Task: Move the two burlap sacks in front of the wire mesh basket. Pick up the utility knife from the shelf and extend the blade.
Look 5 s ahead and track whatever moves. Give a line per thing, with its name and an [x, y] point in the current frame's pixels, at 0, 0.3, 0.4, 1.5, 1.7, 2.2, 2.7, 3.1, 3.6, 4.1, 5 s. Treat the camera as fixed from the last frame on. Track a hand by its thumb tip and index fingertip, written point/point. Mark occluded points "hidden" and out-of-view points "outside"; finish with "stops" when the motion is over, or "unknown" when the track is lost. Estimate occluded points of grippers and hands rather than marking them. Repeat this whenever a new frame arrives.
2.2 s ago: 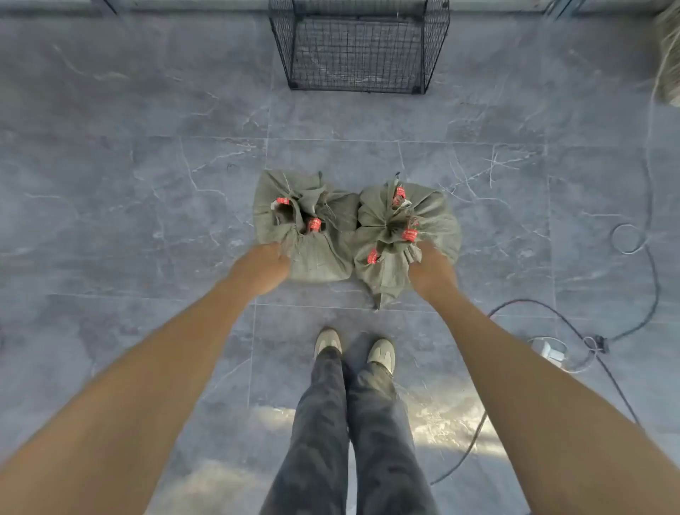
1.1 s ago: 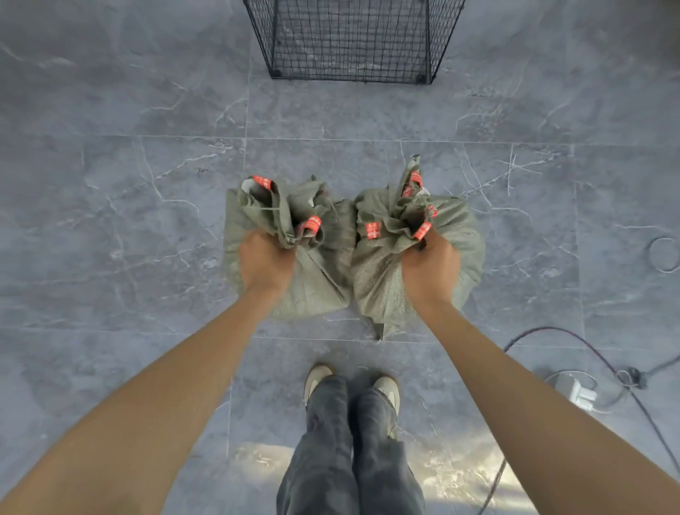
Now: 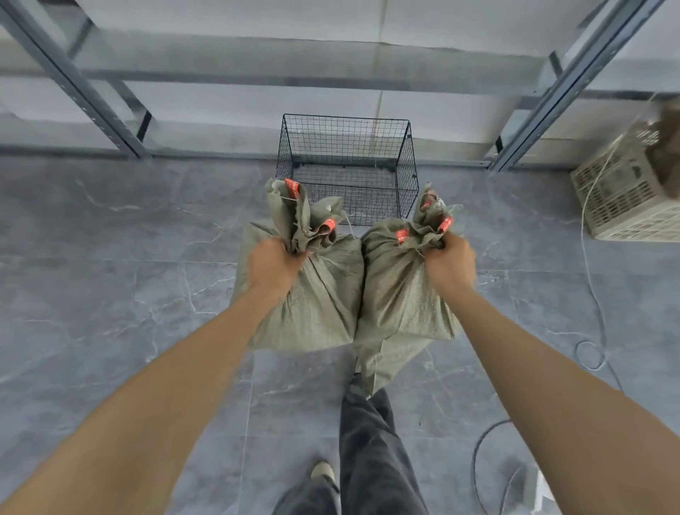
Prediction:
green woven sack: [303, 285] [311, 257] [314, 253] [301, 253] [304, 246] [295, 252] stops
green woven sack: [406, 292] [411, 235] [411, 224] [379, 215] [382, 203] [375, 212] [375, 203] [387, 213] stops
left hand: [310, 245]/[296, 265] [322, 204]/[312, 219] [327, 197]/[318, 211] [311, 197]/[307, 199] [305, 189]/[307, 190] [318, 194]/[316, 194] [314, 192]/[309, 184] [321, 122]/[315, 128] outside outside outside
right hand: [432, 246]/[429, 251] [425, 205]/[423, 209] [419, 200]/[417, 202] [378, 194]/[378, 195] [396, 185]/[390, 181] [365, 190]/[370, 193] [363, 185]/[387, 179] [392, 132]/[405, 122] outside outside outside

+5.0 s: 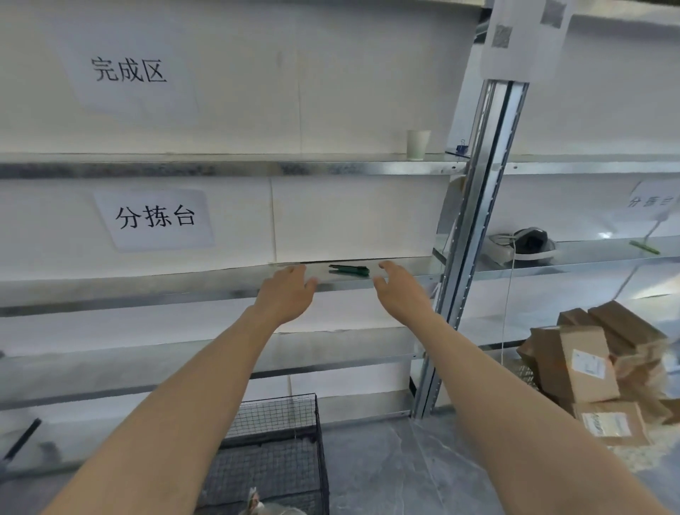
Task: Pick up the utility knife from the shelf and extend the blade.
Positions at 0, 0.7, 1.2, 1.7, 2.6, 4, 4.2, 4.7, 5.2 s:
green utility knife: [350, 271] [350, 271] [350, 271] [346, 268] [342, 243] [354, 292] [343, 297] [344, 309] [348, 357]
left hand: [313, 277]/[303, 273] [360, 249]/[348, 249] [335, 249]/[326, 249] [327, 260]/[320, 259] [341, 237]/[344, 241] [352, 282]/[354, 285] [341, 287]/[344, 290] [342, 298]/[344, 303] [347, 345]/[350, 349]
right hand: [378, 273]/[380, 263] [403, 247]/[399, 239] [368, 248]/[365, 244] [360, 268]/[357, 263] [355, 250]/[350, 248] [361, 289]/[363, 306] [349, 294]/[352, 315] [345, 309]/[352, 332] [349, 351]/[340, 370]

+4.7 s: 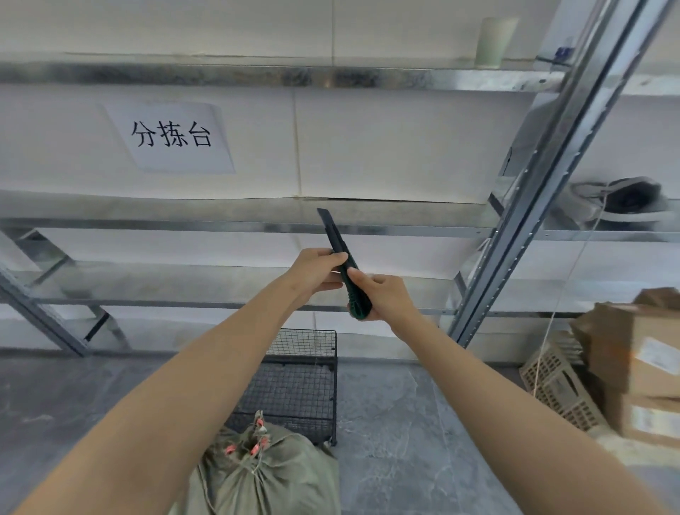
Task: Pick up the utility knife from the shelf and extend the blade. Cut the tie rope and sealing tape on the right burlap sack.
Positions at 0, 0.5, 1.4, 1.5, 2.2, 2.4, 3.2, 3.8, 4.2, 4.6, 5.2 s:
green utility knife: [347, 268] [340, 328] [287, 444] [279, 450] [282, 503] [282, 498] [277, 472] [278, 481] [281, 498] [281, 506] [276, 503]
left hand: [346, 255]/[350, 260] [339, 314]/[345, 318] [260, 415]/[264, 421] [236, 427]/[239, 431] [209, 508]/outside [227, 501]/[231, 495] [261, 451]/[257, 437] [268, 461]/[267, 451] [265, 456]/[266, 451] stops
right hand: [345, 269]/[354, 296] [340, 323]/[328, 342] [283, 437]/[277, 464] [277, 446]/[272, 470] [279, 499]/[275, 500] [278, 499]/[276, 500] [274, 475]/[268, 471] [284, 465]/[269, 479] [276, 483]/[275, 489] [275, 511]/[282, 505] [268, 505]/[278, 506]

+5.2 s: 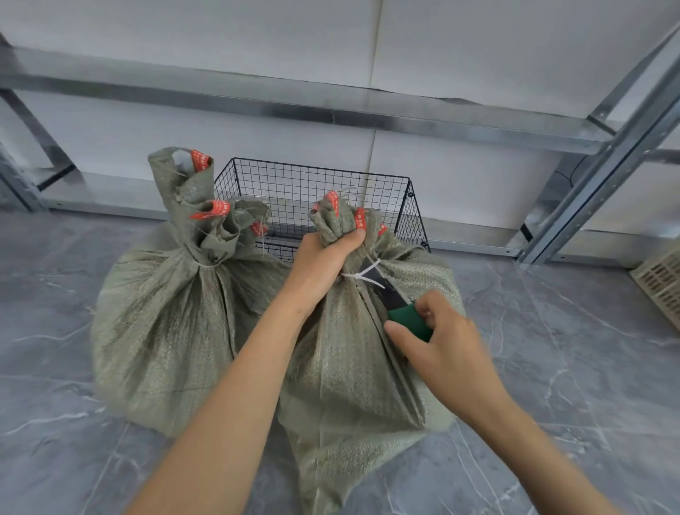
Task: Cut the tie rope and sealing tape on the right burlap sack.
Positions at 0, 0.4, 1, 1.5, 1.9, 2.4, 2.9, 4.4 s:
green utility knife: [406, 316] [409, 330] [391, 328] [371, 332] [370, 328] [392, 326] [395, 319] [417, 283]
white zip tie: [362, 276] [362, 276] [362, 276] [362, 276] [362, 276] [362, 276] [362, 276] [380, 274]
left hand: [366, 227]/[373, 227] [363, 221]/[371, 231] [344, 223]/[357, 254] [320, 230]/[331, 251] [330, 221]/[340, 247] [376, 228]/[378, 229] [387, 218]/[383, 248] [350, 212]/[346, 212]
right hand: [386, 320]/[411, 323] [382, 307]/[382, 310] [370, 295]/[367, 313] [366, 295]/[357, 320] [369, 292]/[358, 324] [378, 292]/[377, 311] [380, 280]/[379, 304] [388, 245]/[385, 250]

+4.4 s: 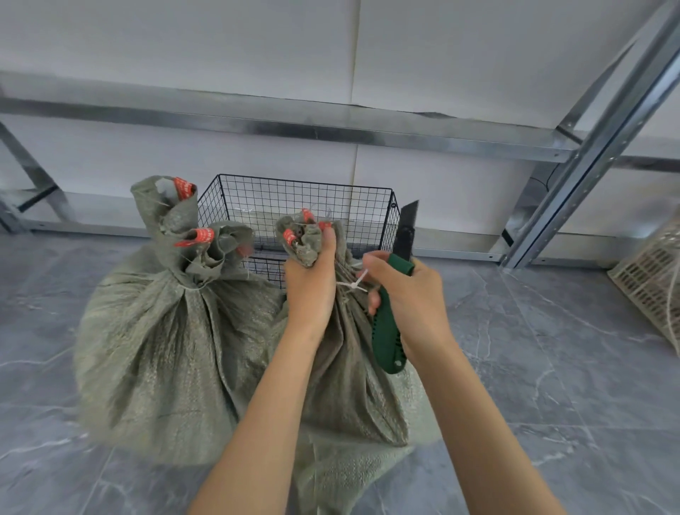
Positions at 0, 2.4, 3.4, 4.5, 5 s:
green utility knife: [395, 291] [566, 473] [564, 482] [535, 317] [410, 297]
white zip tie: [354, 285] [521, 411] [541, 426] hidden [543, 426]
left hand: [330, 225]/[326, 226] [483, 262]/[478, 274] [547, 316]/[550, 338] [420, 236]/[422, 253] [363, 224]/[363, 227]
right hand: [366, 256]/[364, 261] [559, 448]/[557, 451] [556, 459]/[548, 458] [516, 279]/[512, 281] [380, 273]/[378, 275]

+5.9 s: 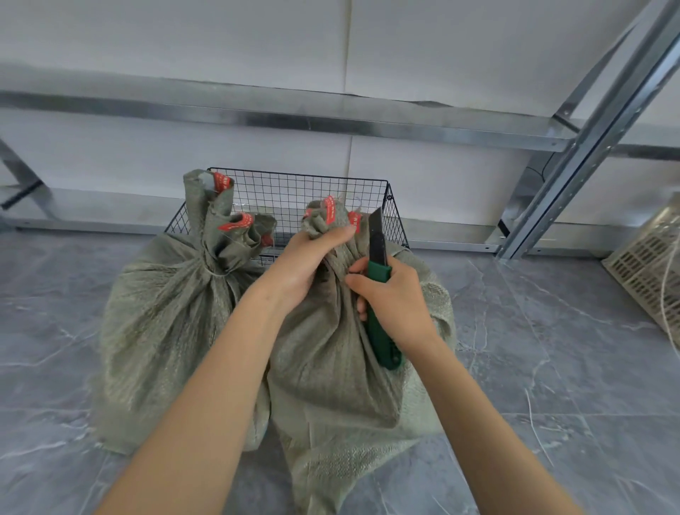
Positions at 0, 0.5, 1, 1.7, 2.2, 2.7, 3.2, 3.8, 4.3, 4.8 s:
green utility knife: [380, 292] [390, 291] [409, 285] [459, 255] [426, 301] [444, 292] [471, 285] [492, 286] [513, 274] [499, 275]
left hand: [358, 227]/[360, 225] [344, 245]/[346, 250] [347, 266]/[348, 257] [349, 215]/[360, 213] [366, 237]/[381, 230] [364, 216]/[370, 208] [409, 231]/[416, 232] [364, 228]/[382, 221] [352, 210]/[375, 205] [371, 203]/[369, 173]
right hand: [349, 275]/[355, 274] [362, 271]/[370, 264] [382, 263]/[388, 261] [417, 229]/[434, 229] [384, 271]/[400, 267] [412, 255]/[417, 256] [438, 244]/[443, 229] [458, 250]/[476, 246] [480, 244]/[496, 240] [461, 243]/[473, 240]

